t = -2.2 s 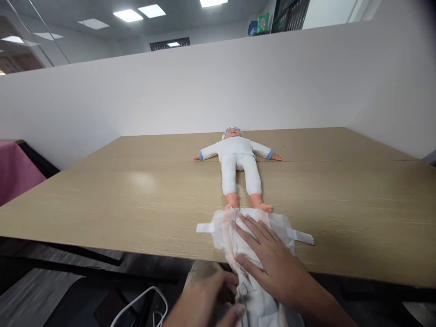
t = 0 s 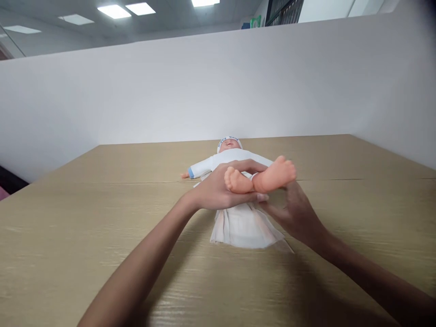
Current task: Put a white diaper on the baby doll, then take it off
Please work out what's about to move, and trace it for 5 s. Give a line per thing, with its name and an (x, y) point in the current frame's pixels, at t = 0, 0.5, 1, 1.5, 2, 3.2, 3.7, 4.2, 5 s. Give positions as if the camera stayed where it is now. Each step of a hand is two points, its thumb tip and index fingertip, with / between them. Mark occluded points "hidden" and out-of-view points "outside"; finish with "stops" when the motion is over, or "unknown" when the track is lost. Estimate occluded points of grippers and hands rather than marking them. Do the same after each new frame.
baby doll in white outfit: (232, 158) (235, 174) (235, 173) (237, 175) (238, 182) stops
white diaper: (242, 221) (243, 220) (243, 220) (243, 220) (245, 220) (238, 178) (242, 195) (241, 206) (243, 206)
left hand: (269, 202)/(273, 181) (214, 242)/(233, 223) (206, 232)/(233, 226) (209, 235)/(234, 237) (235, 253)/(235, 227) (224, 159)/(223, 164) (222, 173)/(219, 172) (272, 189)/(266, 187) (268, 193)/(260, 176)
right hand: (256, 198)/(263, 181) (285, 234)/(268, 230) (287, 234)/(270, 230) (291, 230)/(275, 231) (271, 254)/(261, 225) unknown

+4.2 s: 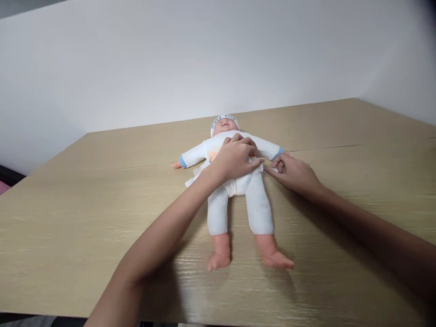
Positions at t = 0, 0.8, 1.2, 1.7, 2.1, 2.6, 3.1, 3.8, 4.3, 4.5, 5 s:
white diaper: (234, 181) (235, 179) (232, 174) (232, 169) (228, 174) (227, 181) (231, 176) stops
left hand: (264, 159)/(258, 158) (260, 165)/(252, 148) (248, 160)/(244, 141) (226, 141)/(213, 151) (197, 171)/(190, 175) (200, 155)/(189, 167) (213, 149)/(209, 151) (212, 151)/(209, 159) (209, 149)/(207, 157) (205, 154)/(205, 159) (228, 197)/(218, 198)
right hand: (266, 168)/(276, 168) (251, 147)/(266, 155) (248, 153)/(245, 151) (253, 169)/(239, 151) (229, 162)/(229, 160) (209, 164)/(221, 160) (217, 151)/(228, 157) (247, 143)/(246, 144) (249, 143)/(251, 146) (257, 151)/(256, 154) (243, 193)/(248, 196)

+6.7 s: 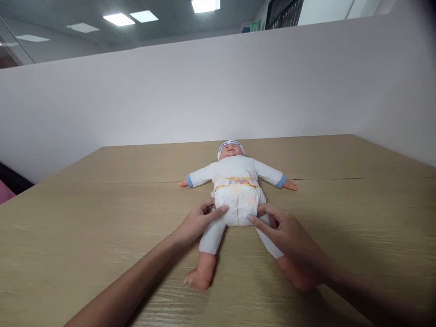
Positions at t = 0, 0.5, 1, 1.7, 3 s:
left hand: (230, 208)/(230, 210) (227, 208)/(222, 207) (215, 196)/(218, 185) (219, 200)/(230, 179) unknown
right hand: (249, 215)/(254, 224) (256, 215)/(258, 217) (273, 197)/(265, 182) (263, 203)/(250, 179) outside/(355, 303)

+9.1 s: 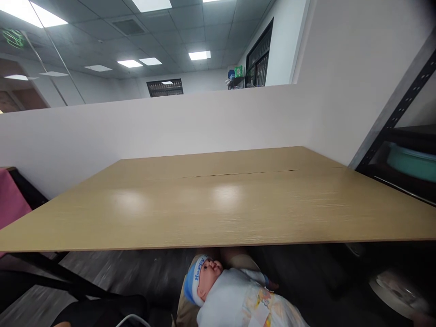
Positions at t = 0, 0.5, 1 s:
white diaper: (269, 310) (269, 310) (270, 321)

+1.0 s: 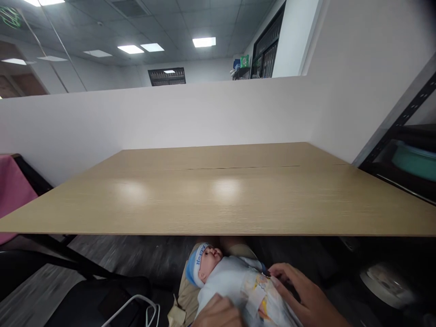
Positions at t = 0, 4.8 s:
baby doll in white outfit: (237, 286) (212, 283)
left hand: (248, 278)/(251, 277) (263, 301)/(266, 309)
right hand: (275, 281)/(271, 279) (234, 266)/(225, 258)

